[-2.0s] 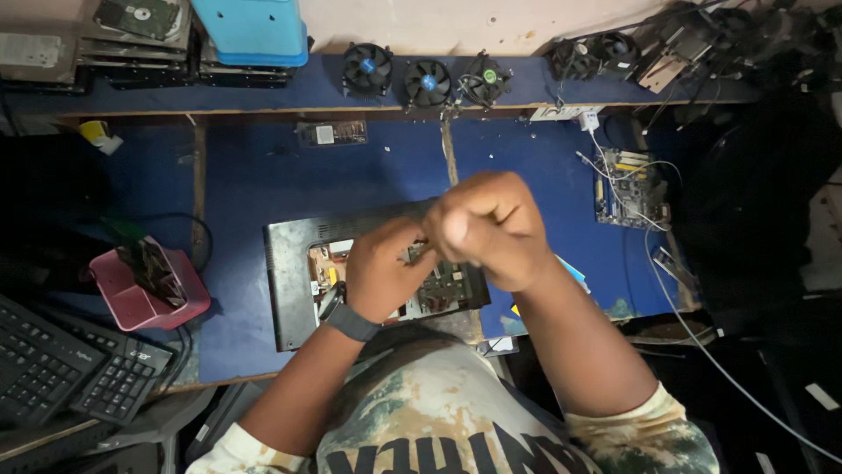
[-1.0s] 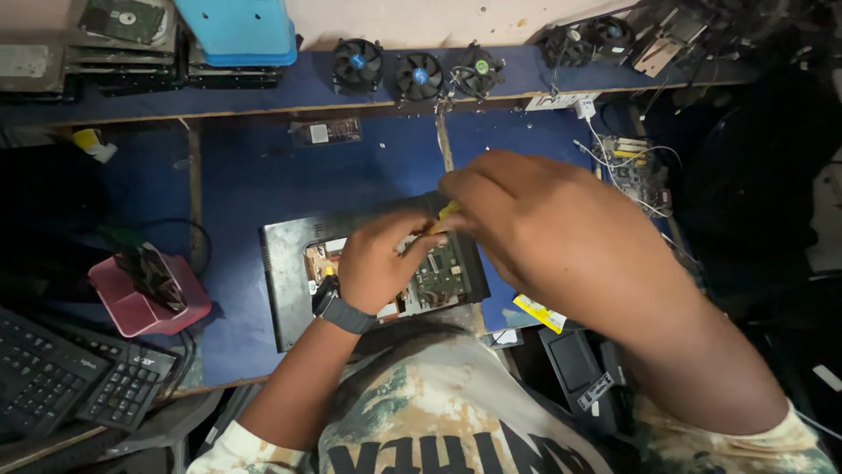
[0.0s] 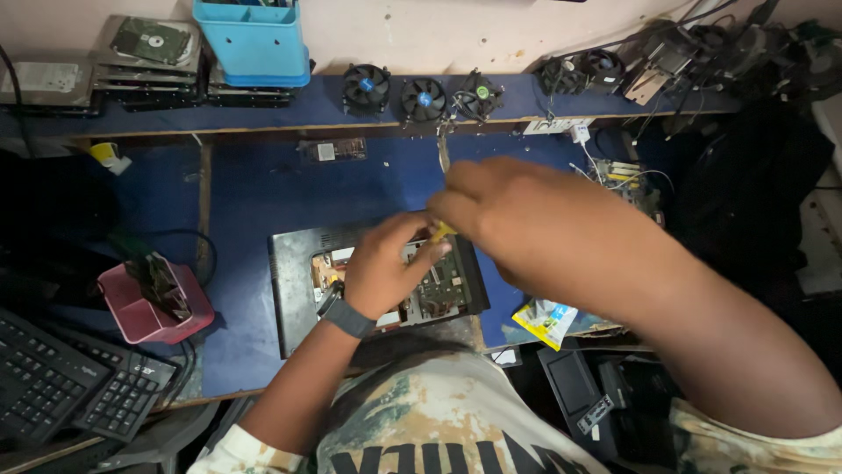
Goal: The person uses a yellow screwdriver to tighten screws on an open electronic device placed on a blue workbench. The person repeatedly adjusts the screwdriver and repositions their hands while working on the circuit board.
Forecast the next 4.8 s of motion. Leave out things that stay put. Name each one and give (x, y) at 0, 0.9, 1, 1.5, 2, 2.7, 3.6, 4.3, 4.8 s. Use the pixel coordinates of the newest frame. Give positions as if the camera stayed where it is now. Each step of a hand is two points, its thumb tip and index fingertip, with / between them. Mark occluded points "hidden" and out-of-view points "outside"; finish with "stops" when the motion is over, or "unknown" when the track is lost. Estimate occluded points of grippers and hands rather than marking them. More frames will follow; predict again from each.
yellow screwdriver: (443, 230) (448, 232) (443, 235) (451, 236) (448, 237) (454, 227) (452, 203) (405, 213) (231, 303)
left hand: (444, 249)/(435, 224) (442, 247)/(436, 230) (447, 250)/(438, 227) (440, 252)/(436, 231) (446, 258)/(428, 247) (437, 254)/(431, 235) (435, 254)/(427, 237) (424, 253)/(420, 234) (386, 274)/(375, 263)
right hand: (501, 243)/(457, 222) (444, 250)/(428, 184) (461, 233)/(469, 183) (459, 252)/(443, 192) (488, 249)/(455, 214) (463, 263)/(462, 200) (460, 227)/(466, 165) (477, 217)/(479, 170) (446, 273)/(441, 239)

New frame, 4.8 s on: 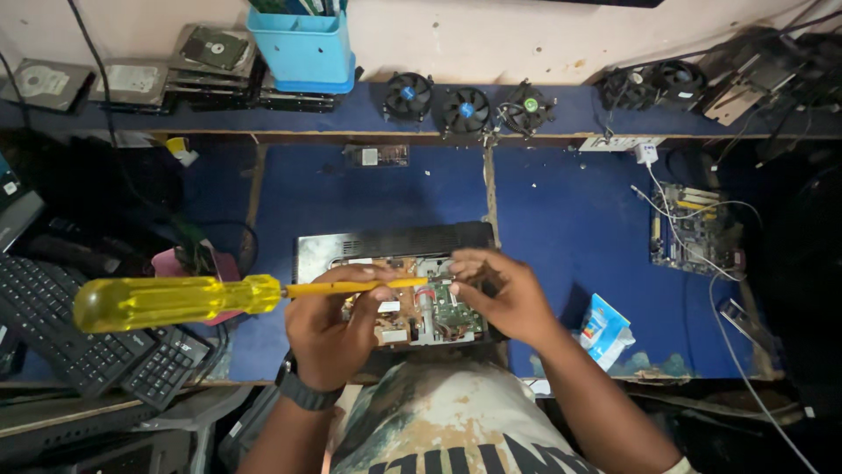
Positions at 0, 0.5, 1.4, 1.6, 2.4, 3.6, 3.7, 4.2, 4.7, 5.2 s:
yellow screwdriver: (230, 296) (240, 286) (211, 274) (213, 269) (263, 286) (508, 298) (508, 300) (511, 318) (510, 328) (506, 340)
left hand: (381, 287)/(371, 275) (386, 293)/(374, 280) (350, 292)/(333, 278) (356, 293)/(340, 277) (394, 304)/(384, 287) (494, 320)/(484, 318) (493, 322)/(489, 317) (495, 327)/(497, 317) (480, 333)/(503, 311) (475, 332)/(504, 309)
right hand: (455, 291)/(455, 257) (473, 296)/(472, 288) (528, 283)/(530, 281) (529, 303)/(529, 298) (530, 258)/(528, 251) (505, 317)/(505, 297) (505, 319)/(506, 299) (509, 324)/(512, 305) (507, 324)/(518, 307) (500, 330)/(518, 316)

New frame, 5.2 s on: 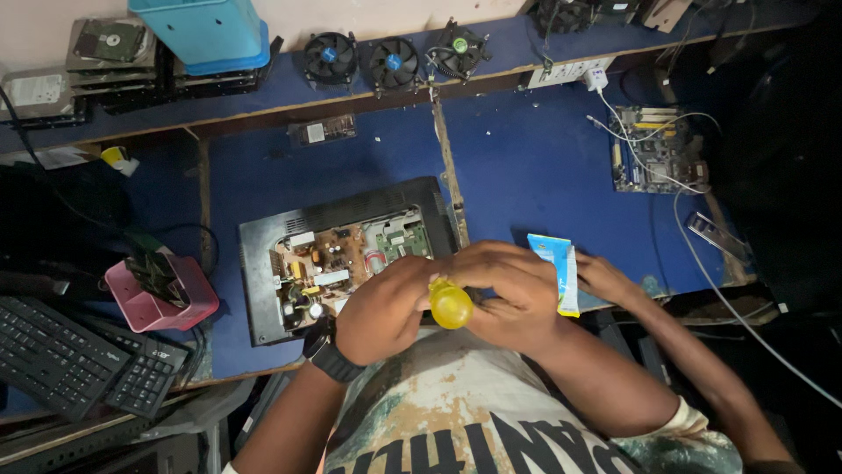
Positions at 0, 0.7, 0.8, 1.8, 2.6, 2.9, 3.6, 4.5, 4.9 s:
yellow screwdriver: (449, 303) (449, 303) (447, 298) (480, 238) (475, 261) (501, 237) (496, 242) (481, 232) (475, 228)
left hand: (424, 299)/(448, 270) (422, 300)/(446, 268) (425, 301)/(447, 269) (430, 282)/(448, 260) (443, 283)/(438, 272) (445, 283)/(449, 267) (441, 276)/(451, 256) (451, 276)/(453, 268) (456, 270)/(447, 253)
right hand: (432, 295)/(447, 278) (435, 296)/(448, 278) (437, 294)/(446, 278) (434, 246)/(440, 243) (434, 320)/(466, 293) (481, 293)/(499, 266) (432, 250)/(459, 236) (437, 263)/(480, 281) (425, 236)/(492, 239)

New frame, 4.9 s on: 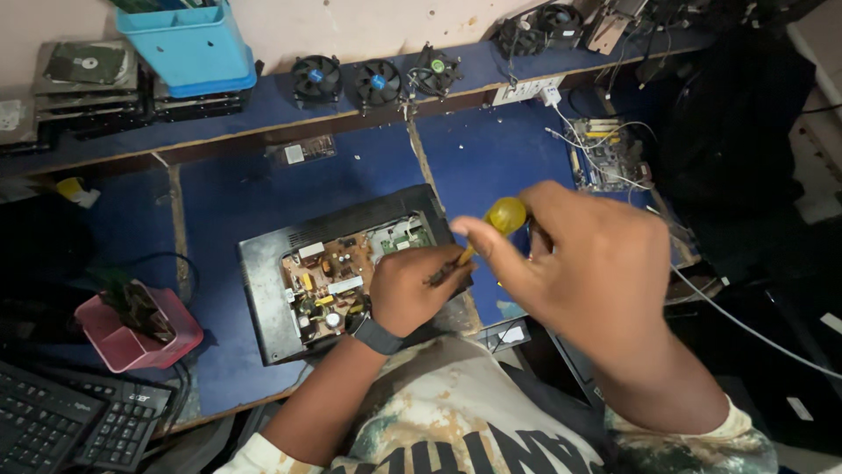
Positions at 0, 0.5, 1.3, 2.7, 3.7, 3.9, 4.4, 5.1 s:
yellow screwdriver: (497, 224) (503, 228) (488, 247) (492, 232) hidden hidden (462, 216) (505, 281)
left hand: (472, 269)/(461, 254) (471, 274)/(472, 251) (467, 277)/(474, 255) (457, 266)/(467, 240) (466, 273)/(456, 261) (459, 290)/(466, 274) (459, 264)/(444, 250) (451, 298)/(456, 289)
right hand: (468, 229)/(530, 227) (503, 245)/(499, 175) (495, 256)/(481, 193) (521, 203)/(510, 203) (502, 245)/(490, 263) (539, 293)/(538, 301) (488, 203)/(457, 180) (535, 328)/(513, 302)

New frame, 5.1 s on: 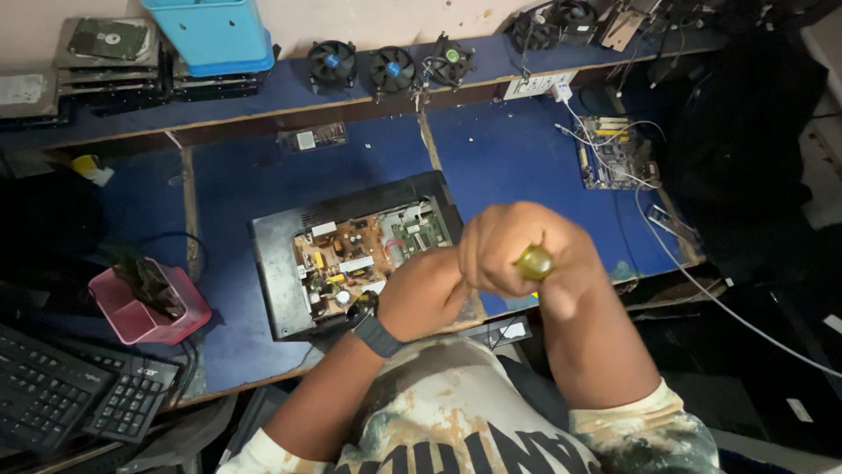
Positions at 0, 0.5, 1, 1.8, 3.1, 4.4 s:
yellow screwdriver: (530, 262) (530, 234) (559, 270) (537, 240) (539, 255) (483, 226)
left hand: (470, 281)/(475, 272) (480, 261)/(474, 249) (485, 280)/(495, 269) (486, 267)/(488, 261) (496, 274)/(475, 259) (476, 265)/(465, 262)
right hand: (574, 298)/(543, 279) (556, 231)/(504, 227) (633, 239)/(579, 285) (599, 231)/(555, 261) (524, 275)/(520, 257) (517, 258)/(515, 205)

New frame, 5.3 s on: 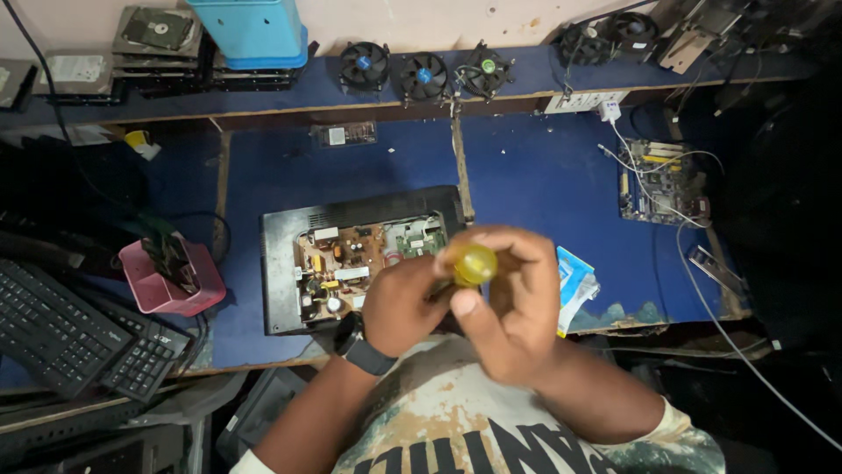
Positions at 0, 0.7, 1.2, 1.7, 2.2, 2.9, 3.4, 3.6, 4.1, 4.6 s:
yellow screwdriver: (472, 266) (477, 242) (505, 283) (500, 296) (462, 263) (518, 273) (479, 268) (459, 260) (476, 293) (465, 268)
left hand: (456, 288)/(455, 270) (459, 281)/(445, 272) (459, 305)/(458, 297) (463, 298)/(451, 289) (460, 290)/(443, 279) (467, 292)/(467, 276) (449, 289)/(450, 283) (454, 287)/(447, 267) (453, 307)/(451, 297) (459, 292)/(450, 277)
right hand: (461, 297)/(484, 246) (458, 266)/(493, 236) (490, 323)/(495, 299) (455, 315)/(467, 283) (455, 290)/(472, 241) (486, 320)/(511, 251) (452, 307)/(458, 291) (437, 307)/(457, 251) (497, 352)/(462, 313) (482, 298)/(451, 258)

